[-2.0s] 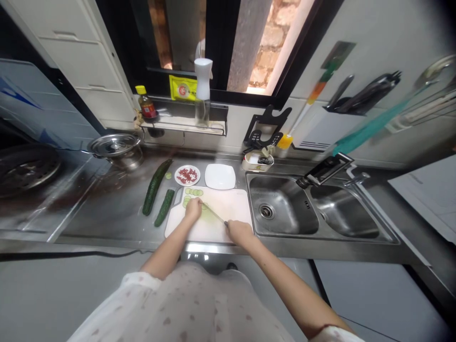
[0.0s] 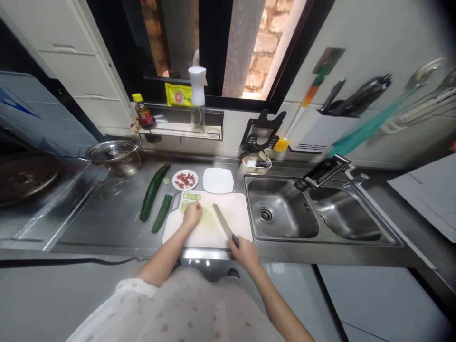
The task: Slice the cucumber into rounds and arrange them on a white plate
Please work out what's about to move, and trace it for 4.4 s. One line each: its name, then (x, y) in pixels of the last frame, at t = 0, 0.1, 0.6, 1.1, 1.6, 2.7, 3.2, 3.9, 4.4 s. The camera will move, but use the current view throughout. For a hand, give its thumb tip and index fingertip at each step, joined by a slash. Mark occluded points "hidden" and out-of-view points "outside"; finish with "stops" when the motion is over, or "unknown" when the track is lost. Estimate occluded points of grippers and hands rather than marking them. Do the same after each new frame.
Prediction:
round cucumber slice: (203, 210) (203, 210) (190, 211) (184, 211) hidden hidden (182, 212) stops
round cucumber slice: (198, 198) (198, 198) (198, 198) (198, 198) (198, 198) (204, 208) stops
left hand: (199, 209)/(200, 209) (199, 208)/(201, 208) (187, 210)/(189, 208) (179, 212)/(181, 210) (189, 205)/(191, 201) (200, 207)/(200, 206) stops

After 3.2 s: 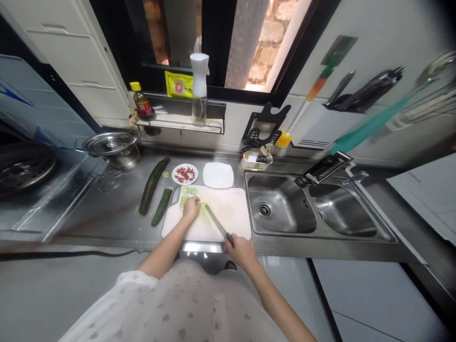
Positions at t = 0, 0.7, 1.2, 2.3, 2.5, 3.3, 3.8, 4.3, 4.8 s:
right hand: (228, 239)/(231, 241) (226, 239)/(229, 240) (226, 237)/(228, 239) (225, 234)/(227, 236) stops

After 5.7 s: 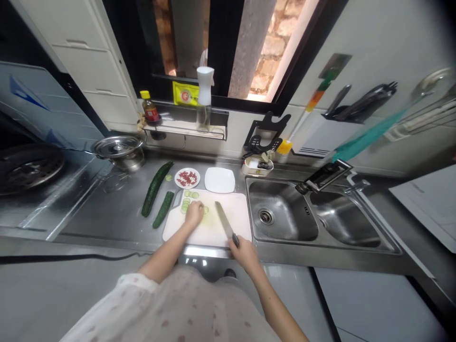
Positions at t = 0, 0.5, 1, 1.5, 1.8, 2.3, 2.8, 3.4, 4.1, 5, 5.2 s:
kitchen knife with black handle: (227, 224) (228, 221) (227, 220) (227, 219) (227, 219) (228, 219) (228, 220) (219, 227) stops
round cucumber slice: (205, 209) (197, 212) (185, 213) hidden hidden hidden hidden (182, 214) stops
round cucumber slice: (196, 196) (196, 196) (196, 196) (196, 196) (196, 196) (195, 195) (203, 204) (204, 207) stops
left hand: (201, 209)/(203, 208) (196, 212)/(196, 211) (180, 212)/(182, 211) (185, 207)/(187, 204) (191, 199)/(192, 195) (192, 196)/(194, 194) (199, 203)/(200, 200) stops
right hand: (231, 239)/(233, 244) (232, 235)/(235, 238) (231, 233)/(233, 236) (231, 233)/(234, 236) (231, 233)/(234, 236) (232, 233)/(234, 237) (232, 233)/(234, 235) (226, 240)/(228, 241) (225, 241)/(228, 241) (224, 238)/(226, 240) (223, 237)/(225, 238)

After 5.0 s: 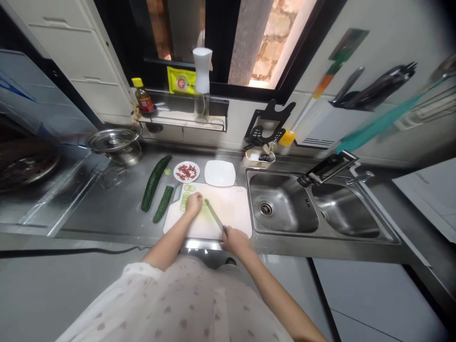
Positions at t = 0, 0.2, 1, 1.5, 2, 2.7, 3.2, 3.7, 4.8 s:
left hand: (199, 199)/(201, 197) (198, 199)/(201, 197) (199, 199)/(201, 197) (199, 199)/(201, 197) (199, 199)/(201, 197) (199, 199)/(201, 197) (198, 199)/(201, 197) (200, 200)/(203, 198) (203, 206)/(201, 207)

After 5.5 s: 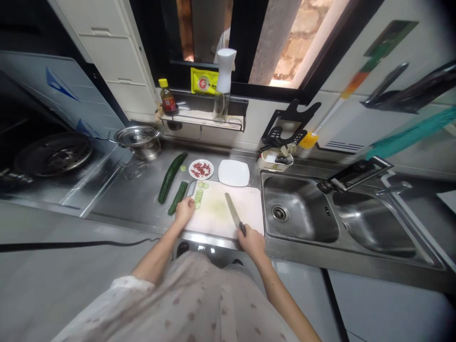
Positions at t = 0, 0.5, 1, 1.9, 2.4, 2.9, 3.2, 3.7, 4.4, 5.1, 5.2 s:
round cucumber slice: (205, 185) (205, 185) (206, 186) (218, 200) stops
left hand: (192, 205)/(194, 203) (193, 204)/(194, 201) (204, 186)/(203, 186) (215, 199)/(216, 197) stops

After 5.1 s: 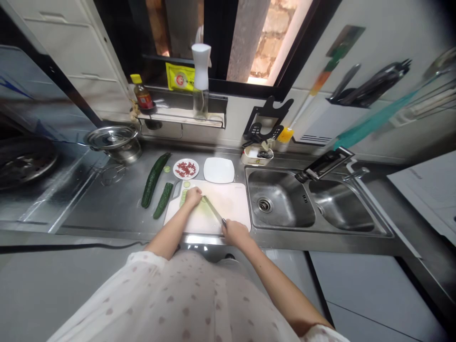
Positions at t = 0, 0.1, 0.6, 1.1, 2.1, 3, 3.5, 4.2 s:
kitchen knife with black handle: (217, 213) (216, 212) (216, 213) (216, 212) (217, 211) (221, 220) (226, 216) (225, 212)
round cucumber slice: (203, 199) (203, 198) (203, 199) (203, 198) (203, 199) (205, 198) (206, 199) (190, 208)
left hand: (199, 196)/(201, 193) (199, 195)/(201, 193) (199, 196)/(201, 193) (200, 196)/(201, 193) (200, 195)/(201, 193) (201, 198)/(204, 196) (202, 197)/(203, 197) (186, 208)/(188, 207)
right hand: (223, 225)/(225, 226) (223, 225)/(225, 226) (224, 225)/(226, 227) (223, 225)/(225, 226) (226, 222)/(228, 223) (229, 233)/(230, 233) (230, 229)/(234, 232) (229, 225)/(233, 228)

